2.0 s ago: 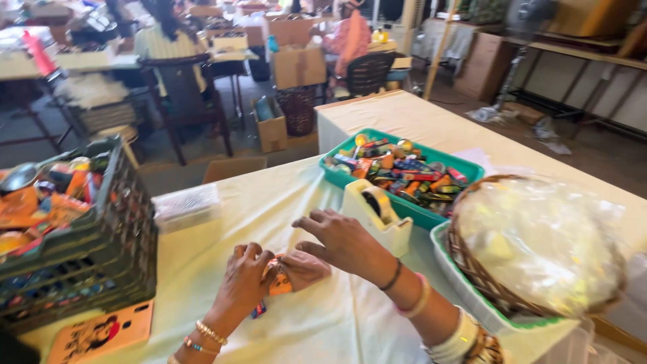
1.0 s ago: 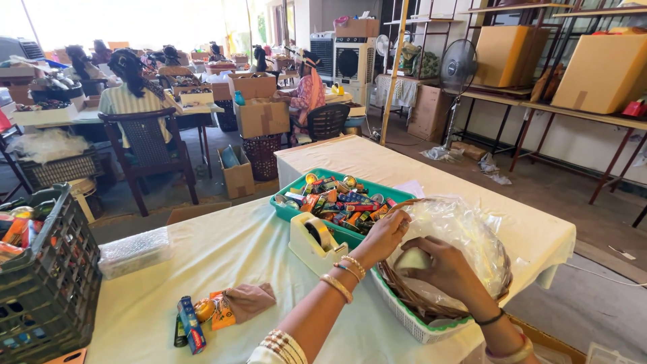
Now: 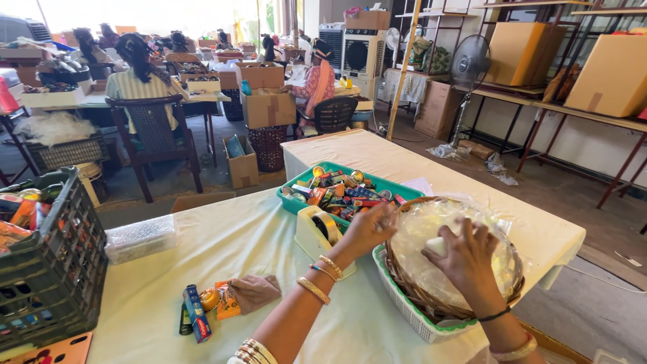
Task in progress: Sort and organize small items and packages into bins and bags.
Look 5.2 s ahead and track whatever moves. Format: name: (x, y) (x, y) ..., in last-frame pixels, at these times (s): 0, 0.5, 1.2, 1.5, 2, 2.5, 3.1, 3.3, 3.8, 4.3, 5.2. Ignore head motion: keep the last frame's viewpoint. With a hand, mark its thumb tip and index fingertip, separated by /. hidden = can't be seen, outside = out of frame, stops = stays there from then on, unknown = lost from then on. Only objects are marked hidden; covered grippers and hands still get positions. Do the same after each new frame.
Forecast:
white oval stone-like weight: (441, 247) (452, 256) (442, 265) (455, 232) (458, 238) (466, 235) (451, 259) (467, 240) (482, 230) (442, 242) (435, 270)
small clear plastic bag: hidden hidden hidden hidden (426, 258) (436, 282) (435, 309) (439, 304) (443, 298) (439, 303) (339, 286)
left hand: (395, 229)/(395, 220) (396, 280)/(401, 264) (425, 273)/(417, 267) (421, 281)/(415, 275) (386, 213)/(385, 220) (432, 255)/(432, 254) (431, 283)/(423, 285) (435, 281)/(426, 282) (442, 272)/(433, 282) (431, 285)/(433, 286) (337, 248)/(337, 255)
right hand: (423, 252)/(439, 232) (446, 253)/(454, 237) (440, 281)/(423, 243) (444, 245)/(443, 219) (453, 254)/(448, 221) (461, 253)/(463, 222) (449, 276)/(442, 247) (465, 257)/(464, 231) (496, 227)/(486, 219) (447, 249)/(445, 229) (439, 262)/(431, 251)

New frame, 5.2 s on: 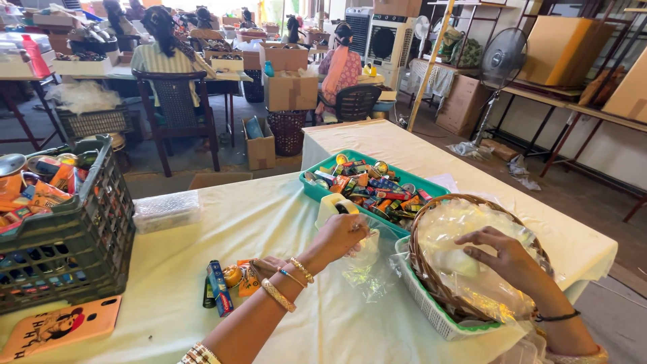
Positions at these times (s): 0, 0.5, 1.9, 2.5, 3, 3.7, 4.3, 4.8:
small clear plastic bag: (366, 266) (366, 270) (266, 278) (269, 275) (261, 279) (247, 294) (232, 286) (231, 293)
left hand: (366, 230)/(366, 237) (367, 237)/(361, 242) (248, 281)/(245, 265) (243, 271)/(240, 262) (229, 263)/(225, 263) (227, 272)/(229, 264) (220, 264)/(212, 264) (214, 267)/(210, 266)
right hand: (466, 253)/(458, 242) (460, 272)/(458, 244) (278, 255)/(279, 241) (288, 242)/(287, 253) (281, 261)/(275, 251) (274, 269)/(269, 265) (255, 288)/(260, 270) (266, 281)/(268, 273)

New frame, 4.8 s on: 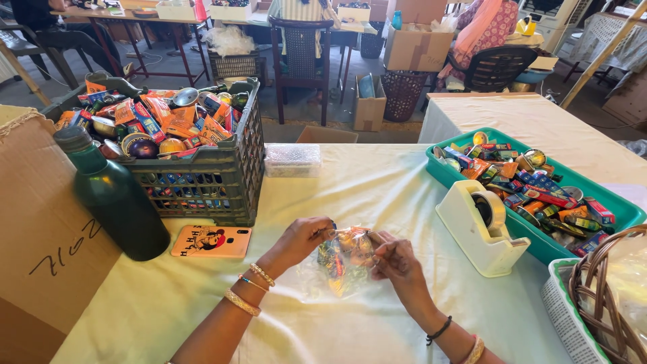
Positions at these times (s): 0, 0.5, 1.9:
small clear plastic bag: (342, 263) (312, 274) (314, 258)
small dark green sachet: (323, 254) (323, 254) (342, 223)
left hand: (332, 233)/(328, 231) (308, 241)/(314, 239) (304, 231)/(305, 233)
right hand: (377, 262)/(381, 254) (370, 239)/(365, 233) (360, 223)/(359, 219)

